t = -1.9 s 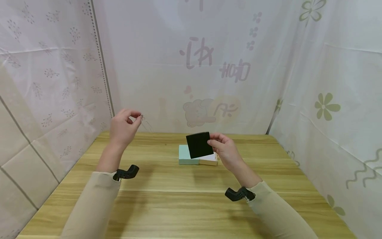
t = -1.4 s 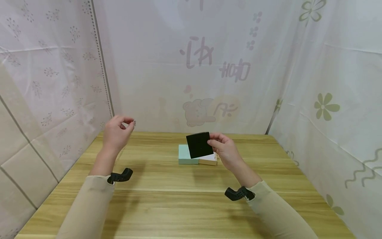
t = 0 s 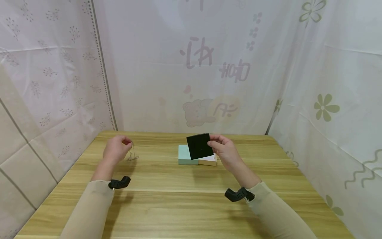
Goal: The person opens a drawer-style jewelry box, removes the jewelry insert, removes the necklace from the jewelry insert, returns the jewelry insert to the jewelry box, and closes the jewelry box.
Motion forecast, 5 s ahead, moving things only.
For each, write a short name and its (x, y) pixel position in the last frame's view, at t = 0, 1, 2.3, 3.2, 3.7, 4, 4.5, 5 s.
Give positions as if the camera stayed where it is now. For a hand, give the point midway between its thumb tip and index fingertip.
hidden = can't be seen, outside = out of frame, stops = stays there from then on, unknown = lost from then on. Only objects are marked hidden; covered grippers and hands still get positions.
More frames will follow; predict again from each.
left hand: (139, 143) (138, 156) (140, 152) (156, 145) (164, 145) (169, 147) (176, 151) (183, 154)

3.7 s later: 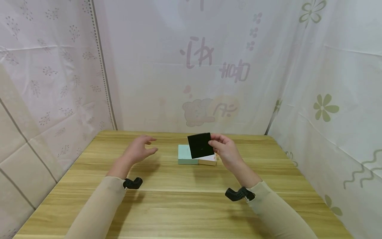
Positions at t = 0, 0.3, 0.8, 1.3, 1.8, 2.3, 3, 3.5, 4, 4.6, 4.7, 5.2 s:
black square jewelry insert: (201, 145) (201, 145) (202, 145) (202, 145) (201, 147) (202, 146) (202, 145) (206, 143) (210, 142) (210, 145) stops
left hand: (164, 145) (169, 146) (176, 151) (182, 154) (187, 157) stops
right hand: (215, 140) (216, 140) (216, 141) (216, 141) (216, 142) (216, 142) (217, 141) (221, 139) (224, 138) (224, 141) stops

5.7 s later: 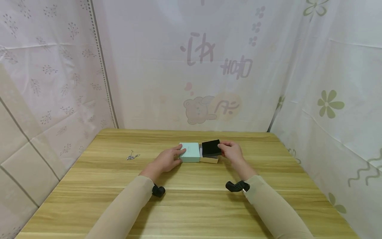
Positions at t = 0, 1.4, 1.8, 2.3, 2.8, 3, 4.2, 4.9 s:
right hand: (225, 143) (221, 147) (219, 147) (219, 149) (218, 151) (218, 151) (222, 153) (221, 152)

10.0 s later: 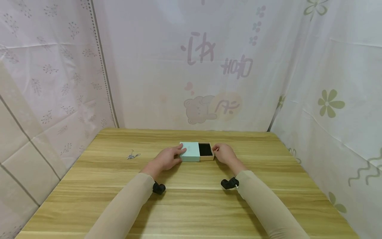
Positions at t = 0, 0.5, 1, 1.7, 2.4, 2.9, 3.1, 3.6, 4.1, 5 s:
right hand: (220, 151) (220, 151) (217, 152) (213, 152) (213, 152) (213, 152) (212, 152) (211, 152) (210, 152) (207, 153)

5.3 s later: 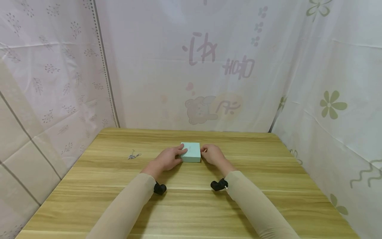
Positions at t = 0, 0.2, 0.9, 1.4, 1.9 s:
left hand: (191, 154) (192, 154) (192, 154) (199, 157) (206, 163)
right hand: (208, 153) (208, 153) (208, 154) (214, 153) (217, 153)

